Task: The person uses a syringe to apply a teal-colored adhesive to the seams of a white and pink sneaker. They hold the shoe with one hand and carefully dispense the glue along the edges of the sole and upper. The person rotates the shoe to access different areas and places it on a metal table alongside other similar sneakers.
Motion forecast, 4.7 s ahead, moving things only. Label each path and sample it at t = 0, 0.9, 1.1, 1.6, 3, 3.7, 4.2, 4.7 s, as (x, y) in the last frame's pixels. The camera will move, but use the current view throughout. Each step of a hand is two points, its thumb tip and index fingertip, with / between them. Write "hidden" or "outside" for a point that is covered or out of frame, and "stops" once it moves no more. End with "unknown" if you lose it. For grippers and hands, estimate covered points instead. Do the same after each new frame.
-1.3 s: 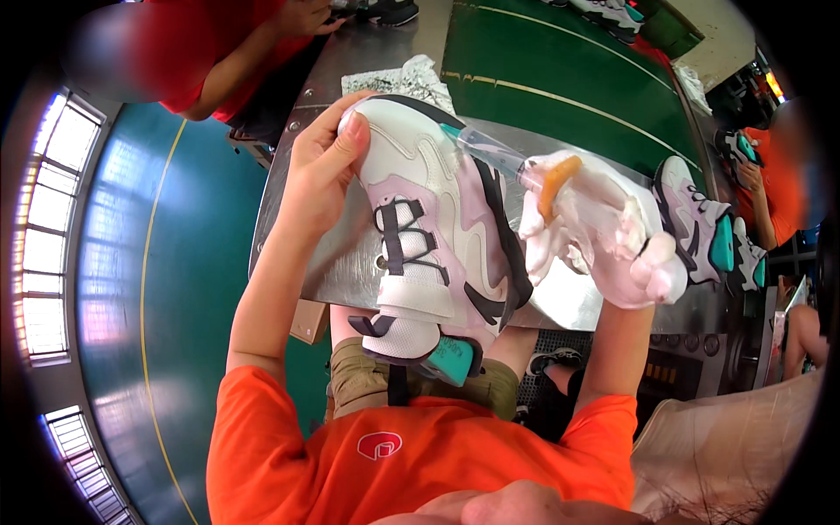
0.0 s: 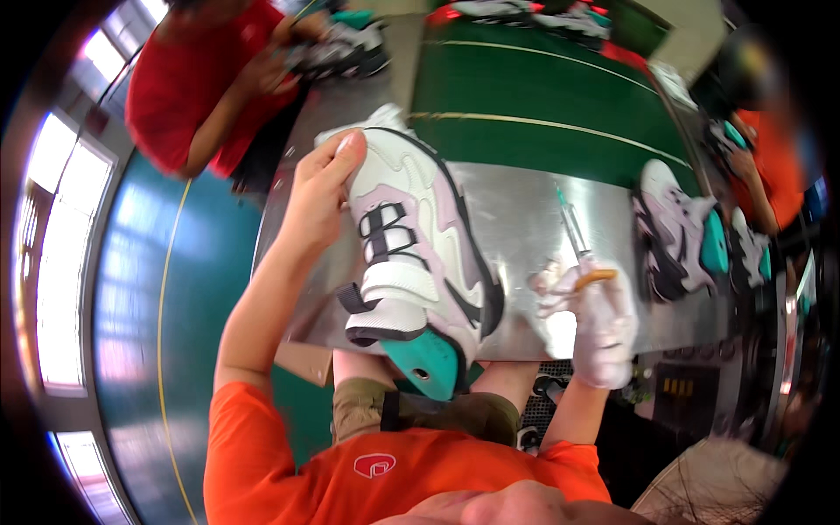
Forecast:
white and pink sneaker: (415, 256) (641, 118) (641, 118) (641, 118) (641, 118) hidden hidden hidden
white and pink sneaker: (677, 232) (677, 232) (673, 247) (430, 265) (346, 314) (355, 312) (358, 313) (356, 323)
glue syringe with teal tip: (575, 234) (588, 290) (584, 299) (572, 322) (444, 275) (449, 276) (484, 292) (503, 317)
left hand: (356, 133)/(377, 137) (738, 205)/(696, 181) (699, 203)/(685, 168) (369, 328)/(392, 328) (317, 361)/(320, 357) (319, 361)/(318, 358) (318, 358)/(320, 351) (345, 393)/(343, 379)
right hand: (593, 282)/(581, 256) (530, 370)/(574, 302) (489, 398)/(521, 341) (532, 395)/(566, 316) (624, 308)/(465, 269) (578, 292)/(480, 280) (627, 333)/(523, 302) (619, 388)/(523, 313)

